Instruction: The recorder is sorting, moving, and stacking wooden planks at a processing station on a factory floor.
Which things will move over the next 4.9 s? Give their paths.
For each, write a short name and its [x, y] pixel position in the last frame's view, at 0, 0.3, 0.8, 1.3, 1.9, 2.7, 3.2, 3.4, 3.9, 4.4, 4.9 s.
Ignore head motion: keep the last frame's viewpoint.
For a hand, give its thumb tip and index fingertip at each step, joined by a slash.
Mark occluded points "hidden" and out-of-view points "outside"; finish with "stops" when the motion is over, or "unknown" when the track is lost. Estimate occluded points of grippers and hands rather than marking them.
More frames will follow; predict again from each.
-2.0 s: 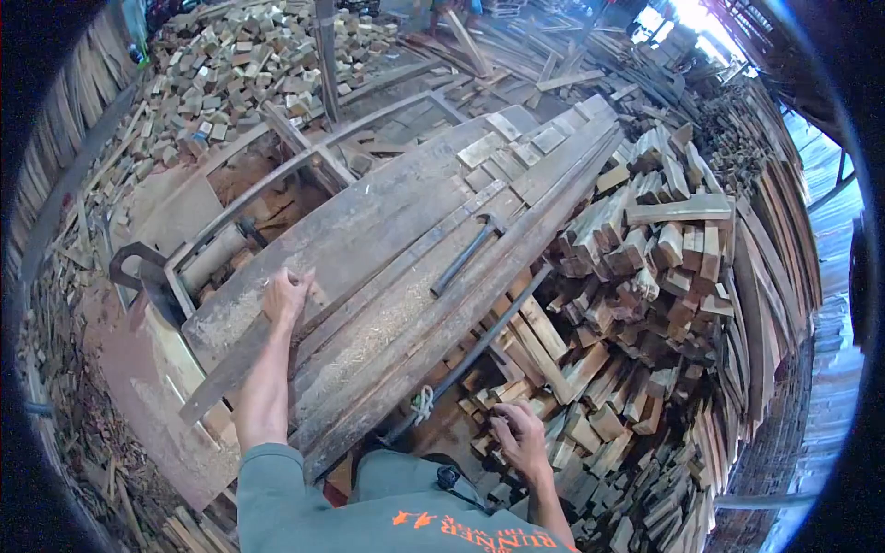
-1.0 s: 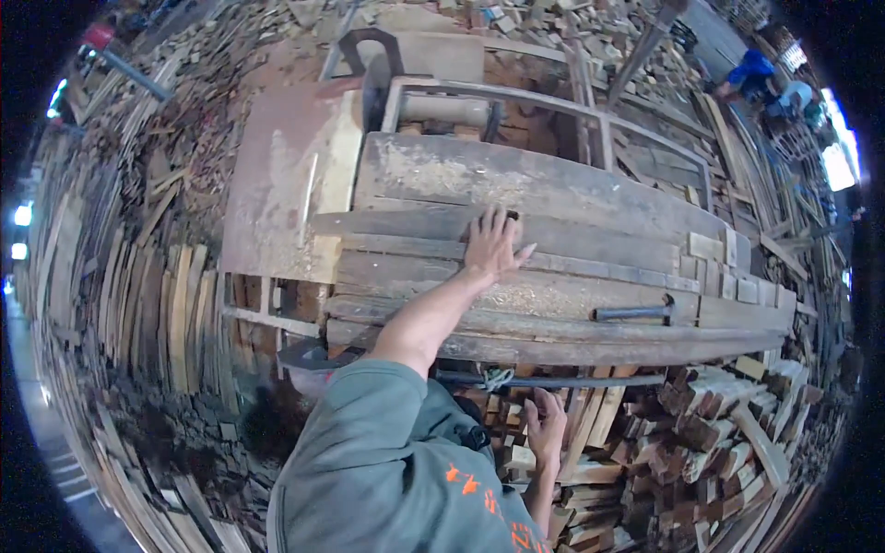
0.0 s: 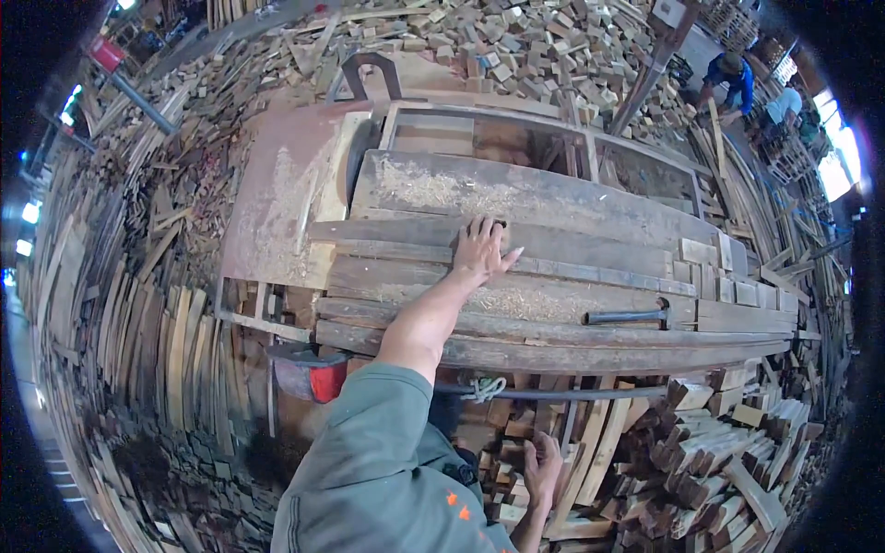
weathered gray plank: [506, 239] [511, 240] [541, 242] [535, 236] [560, 230] [735, 280] [825, 239] [803, 237] hidden hidden hidden
sliding wooden saw table: [526, 267] [529, 267] [574, 280] [557, 261] stops
left hand: [517, 251]/[499, 229] [517, 248]/[497, 226] [506, 245]/[490, 225] [497, 230]/[481, 206] [475, 237]/[473, 220] [708, 286]/[700, 282] [635, 270]/[632, 242] [528, 342]/[523, 327] [529, 445]/[525, 427] [351, 329]/[347, 319] [317, 241]/[310, 214]
right hand: [530, 444]/[537, 436] [520, 457]/[528, 446] [526, 450]/[537, 439] [530, 410]/[537, 401] [538, 427]/[546, 418] [506, 393]/[502, 383] [808, 278]/[791, 280] [714, 309]/[694, 302] [549, 441]/[543, 437] [514, 450]/[512, 449] [467, 460]/[470, 463]

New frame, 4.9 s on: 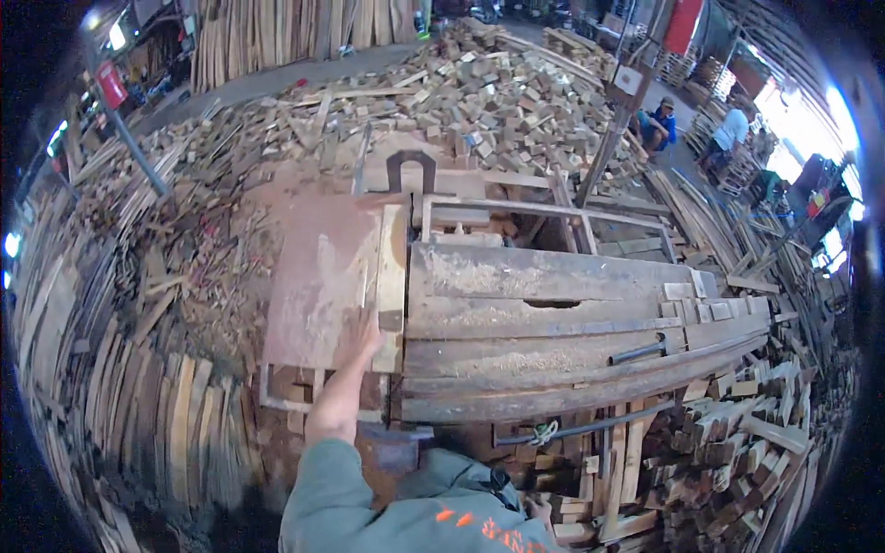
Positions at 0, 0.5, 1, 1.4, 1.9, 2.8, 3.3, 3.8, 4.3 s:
left hand: [380, 328]/[372, 304] [380, 333]/[377, 321] [458, 307]/[458, 297] [522, 314]/[523, 306] [551, 437]/[560, 431] outside [546, 528]/[530, 514] [520, 533]/[516, 527] [511, 522]/[511, 519]
right hand: [526, 498]/[528, 501] [518, 479]/[518, 482] [501, 486]/[500, 488] [489, 507]/[484, 506] [455, 541]/[451, 540] [382, 540]/[383, 535] [413, 532]/[416, 523] [412, 532]/[419, 520] [411, 514]/[410, 499]

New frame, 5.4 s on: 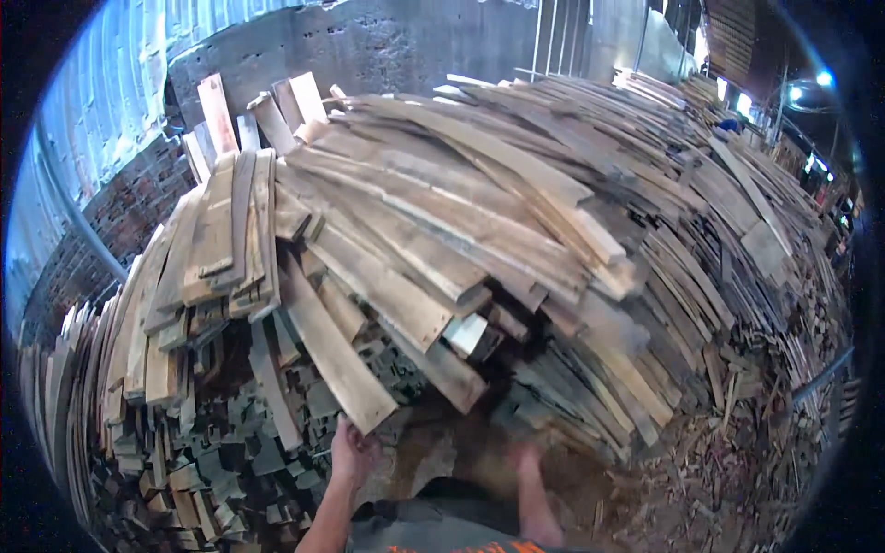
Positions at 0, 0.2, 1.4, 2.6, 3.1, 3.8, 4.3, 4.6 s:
left hand: [343, 418]/[364, 419] [308, 436]/[306, 434] [407, 327]/[364, 306] [461, 255]/[422, 238] [458, 247]/[432, 231] [446, 254]/[420, 246] [432, 251]/[421, 225] [434, 265]/[436, 228]
right hand: [522, 438]/[513, 441] [553, 385]/[540, 391] [607, 316]/[594, 300] [594, 306]/[582, 294] [581, 299]/[565, 289] [585, 306]/[574, 292] [561, 294]/[560, 280] [557, 292]/[558, 277]

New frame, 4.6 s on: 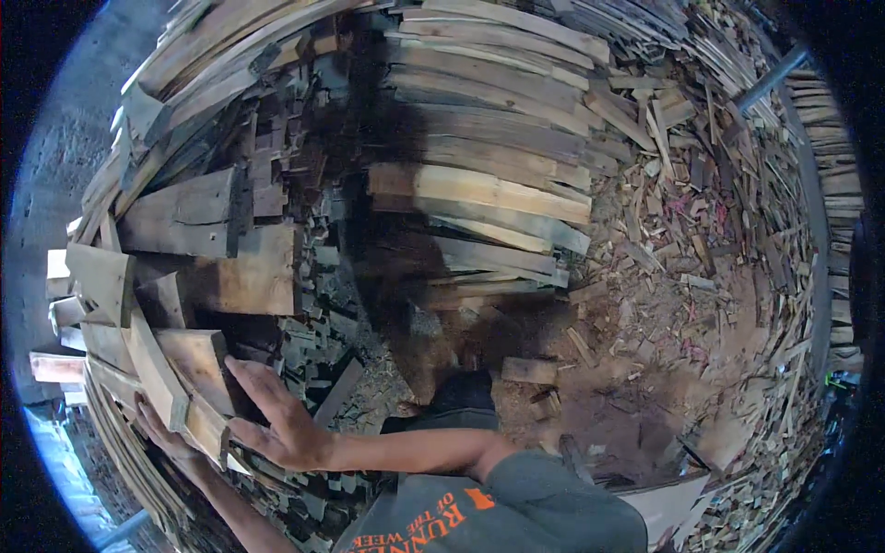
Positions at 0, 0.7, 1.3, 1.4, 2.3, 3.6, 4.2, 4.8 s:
left hand: [176, 408]/[140, 400] [157, 407]/[142, 392] [171, 461]/[151, 441] [183, 476]/[162, 457] [156, 384]/[134, 371] [242, 526]/[223, 517] [326, 542]/[324, 541] [433, 499]/[441, 497]
right hand: [236, 423]/[235, 356] [238, 418]/[237, 351] [219, 440]/[223, 360] [221, 441]/[225, 363] [231, 456]/[225, 385] [307, 294]/[336, 233] [213, 528]/[196, 520] [221, 547]/outside

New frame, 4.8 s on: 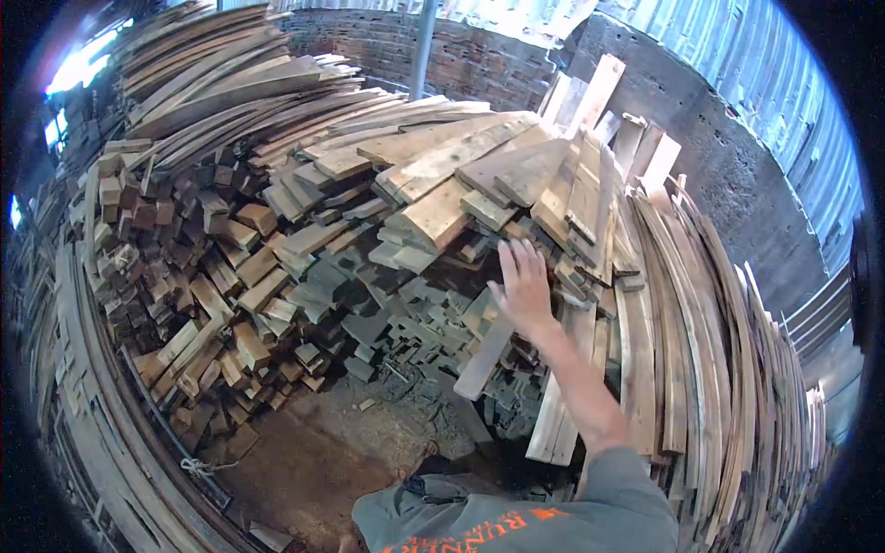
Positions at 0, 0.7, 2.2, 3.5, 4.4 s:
wide pale yellow plank: [422, 141] [422, 141] [422, 141] [429, 133] [312, 234]
left hand: [353, 498]/[348, 501] [352, 376]/[346, 369] [351, 248]/[346, 229] [366, 152]/[354, 165] [180, 419]/[166, 399]
right hand: [494, 284]/[506, 244] [477, 226]/[460, 191] [388, 213]/[387, 181] [423, 254]/[425, 250] [331, 234]/[328, 237]

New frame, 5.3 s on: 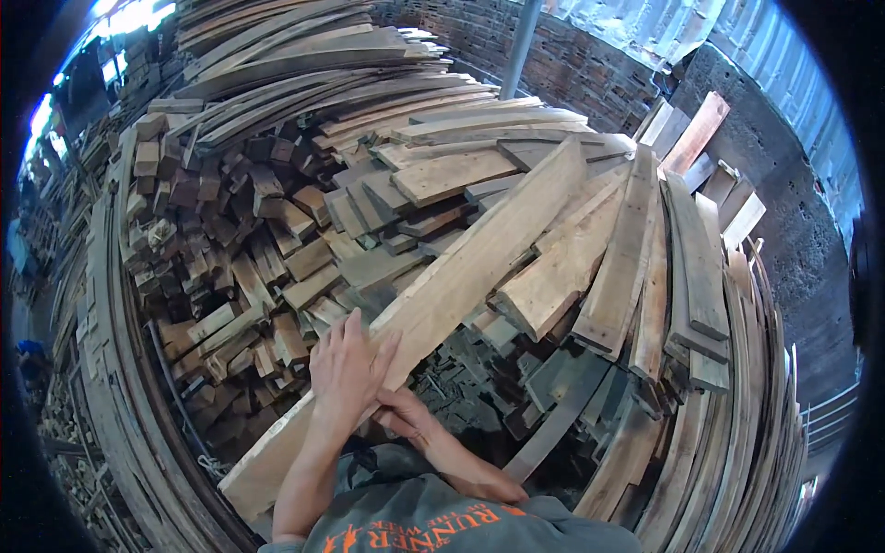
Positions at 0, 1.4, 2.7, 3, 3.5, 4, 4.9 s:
wide pale yellow plank: [422, 315] [122, 495] [158, 533] [148, 531] [154, 533] [153, 532] [140, 513]
sliding wooden saw table: [118, 401] [118, 401] [118, 401] [118, 401] [143, 512] [138, 514] [113, 510]
left hand: [392, 340]/[352, 312] [129, 506]/[146, 521] [150, 515]/[160, 528] [154, 518]/[156, 531] [164, 517]/[166, 527] stops
right hand: [378, 389]/[363, 372] [253, 424]/[247, 413] [185, 426]/[179, 417] [188, 436]/[182, 429] [173, 473]/[157, 467] [178, 479]/[167, 473] [174, 486]/[164, 478]

